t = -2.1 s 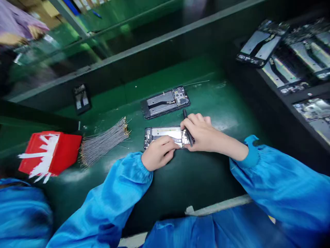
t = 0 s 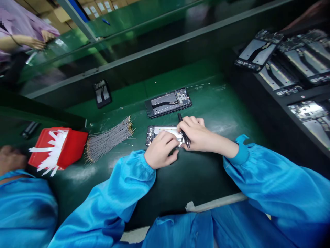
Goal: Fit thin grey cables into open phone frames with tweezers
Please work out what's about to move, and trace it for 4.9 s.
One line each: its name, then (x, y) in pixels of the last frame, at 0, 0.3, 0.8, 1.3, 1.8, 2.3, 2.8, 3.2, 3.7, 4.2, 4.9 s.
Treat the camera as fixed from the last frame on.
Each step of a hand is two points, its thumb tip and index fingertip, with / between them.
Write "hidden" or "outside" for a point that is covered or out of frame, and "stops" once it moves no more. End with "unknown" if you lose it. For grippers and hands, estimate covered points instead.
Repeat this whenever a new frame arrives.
black tweezers: (184, 131) (195, 122) (196, 120) (190, 123) (211, 112) (222, 109) (213, 110) (217, 111) (214, 112) (191, 128) (188, 135)
open phone frame: (169, 136) (178, 141) (152, 65) (161, 68) stops
open phone frame: (102, 93) (102, 93) (102, 93) (151, 121) (188, 141) (171, 133) (155, 122) (176, 135) (181, 141) (177, 142) (175, 144)
small black cover piece: hidden hidden hidden hidden hidden hidden hidden (148, 153) (159, 154) (159, 157) (158, 160)
left hand: (178, 150)/(179, 144) (175, 154)/(177, 131) (146, 84)/(138, 74) unknown
right hand: (183, 142)/(180, 133) (188, 126)/(190, 121) (188, 122)/(190, 119) (185, 124)/(185, 120) (201, 114)/(202, 110) (206, 109)/(208, 104) (200, 114)/(202, 107) (203, 112)/(205, 106) (201, 114)/(202, 109) (186, 142)/(184, 129) (186, 151)/(182, 137)

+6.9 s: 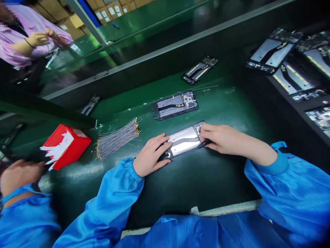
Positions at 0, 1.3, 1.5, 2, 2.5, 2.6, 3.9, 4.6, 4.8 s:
black tweezers: (205, 141) (240, 98) (235, 101) (220, 86) hidden hidden (176, 140) (176, 142) (175, 150)
bent thin grey cable: hidden (221, 96) (219, 96) (205, 87) (208, 88) (226, 105) stops
left hand: (170, 160)/(173, 143) (158, 150)/(158, 131) (137, 137)/(139, 128) (136, 149)/(139, 146) (134, 148)/(139, 150) (134, 147)/(139, 149) (160, 152)/(161, 155) stops
right hand: (206, 143)/(204, 143) (234, 98)/(235, 96) (232, 102)/(233, 100) (218, 89)/(217, 86) (221, 90)/(224, 90) (227, 93)/(230, 92) (172, 146)/(169, 145) (171, 147)/(168, 147) (170, 153)/(165, 152)

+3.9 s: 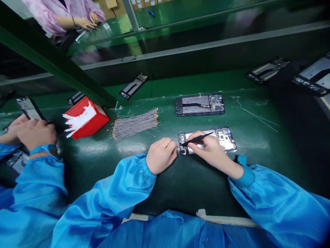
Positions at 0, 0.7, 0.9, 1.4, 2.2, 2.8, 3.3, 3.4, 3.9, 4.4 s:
black tweezers: (197, 139) (196, 141) (195, 148) (193, 154) (246, 152) (250, 156) (248, 155) (248, 155) (245, 155) (220, 145)
open phone frame: (207, 141) (207, 141) (207, 141) (207, 141) (207, 141) (207, 141) (207, 141) (207, 141) (207, 141) (199, 143)
thin grey cable: (180, 145) (180, 147) (180, 148) (181, 150) (205, 165) (212, 154) (214, 154) (214, 154) (214, 153) (210, 146)
left hand: (176, 147)/(175, 150) (176, 148)/(175, 150) (177, 149)/(175, 151) (177, 151)/(176, 152) (194, 161)/(193, 161) (206, 154)/(203, 156) (206, 155)/(204, 157) (206, 154)/(204, 157) (207, 154)/(204, 155) (206, 149)/(208, 149)
right hand: (191, 144)/(188, 142) (190, 145)/(187, 144) (188, 150)/(184, 148) (187, 154)/(181, 154) (231, 153)/(226, 150) (232, 156)/(233, 153) (230, 156)/(227, 153) (230, 156)/(227, 154) (230, 155)/(224, 154) (220, 152)/(209, 138)

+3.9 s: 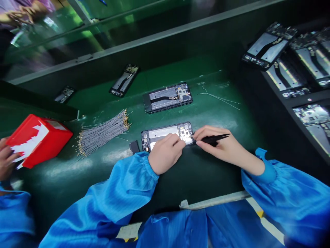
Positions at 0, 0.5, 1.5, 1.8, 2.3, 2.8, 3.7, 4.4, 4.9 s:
black tweezers: (212, 138) (193, 134) (191, 134) (190, 134) (187, 134) (186, 134) (182, 133) stops
thin grey cable: (187, 143) (185, 137) (185, 141) (181, 143) (179, 143) (179, 143) (178, 143) stops
left hand: (182, 145)/(181, 147) (181, 140)/(184, 140) (180, 150)/(187, 145) (173, 148)/(184, 147) (173, 149)/(184, 147) (173, 149)/(184, 148) (173, 149)/(181, 150) (172, 144)/(175, 146) (173, 143)/(176, 144)
right hand: (200, 142)/(195, 142) (194, 140)/(182, 129) (193, 139)/(183, 131) (192, 139)/(183, 130) (191, 140)/(183, 131) (187, 141)/(183, 130) (185, 140)/(181, 129) (183, 142)/(182, 132) (183, 142)/(180, 133)

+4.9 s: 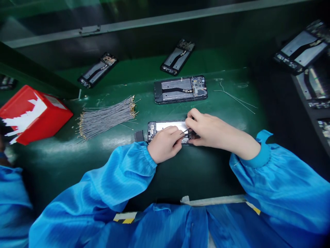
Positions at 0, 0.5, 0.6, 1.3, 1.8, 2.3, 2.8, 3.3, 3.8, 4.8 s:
black tweezers: (189, 132) (188, 132) (188, 132) (191, 126) (192, 125) (217, 125) (208, 137) (203, 136) (210, 140) (206, 130)
open phone frame: (173, 134) (175, 134) (175, 134) (188, 135) (193, 139) (228, 121) (198, 6) (207, 31) stops
open phone frame: (178, 56) (178, 56) (178, 56) (178, 56) (178, 56) (178, 56) (178, 56) (195, 59) (178, 130) (179, 134)
small black cover piece: (139, 136) (139, 136) (139, 136) (151, 152) (156, 141) (164, 127) hidden hidden hidden hidden
left hand: (181, 139)/(183, 140) (179, 144)/(182, 149) (179, 145)/(182, 149) (140, 153)/(147, 144) (162, 148)/(161, 135) (168, 133)/(177, 111) (169, 47)/(159, 38) (209, 65)/(208, 51) (176, 144)/(188, 133) (131, 117)/(132, 117)
right hand: (191, 139)/(189, 129) (191, 137)/(189, 130) (191, 137)/(189, 130) (188, 128)/(187, 120) (189, 127)/(190, 120) (214, 123)/(212, 121) (207, 132)/(209, 128) (204, 132)/(205, 128) (211, 127)/(208, 131) (198, 140)/(194, 123)

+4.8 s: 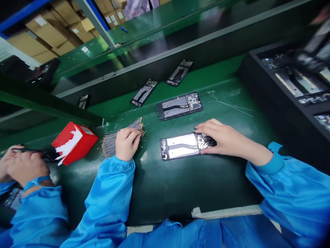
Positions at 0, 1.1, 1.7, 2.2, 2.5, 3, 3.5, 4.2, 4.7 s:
black tweezers: (206, 138) (185, 132) (177, 139) (177, 140) (177, 139) (178, 139) (176, 150) (236, 129) (222, 138)
thin grey cable: (138, 132) (140, 126) (165, 149) (166, 149) (166, 149) (166, 149) (167, 151) (183, 160) (195, 151)
left hand: (140, 135)/(141, 134) (141, 127)/(145, 127) (163, 152)/(164, 155) (164, 151)/(164, 153) (164, 151)/(164, 153) (163, 152)/(165, 153) (164, 152)/(164, 154) (173, 162)/(174, 163) (189, 154)/(189, 156)
right hand: (201, 149)/(195, 134) (178, 136)/(177, 136) (168, 144)/(173, 144) (168, 144)/(169, 146) (168, 144)/(169, 146) (168, 144)/(169, 146) (168, 150)/(171, 155) (220, 130)/(222, 133) (218, 142)/(211, 138)

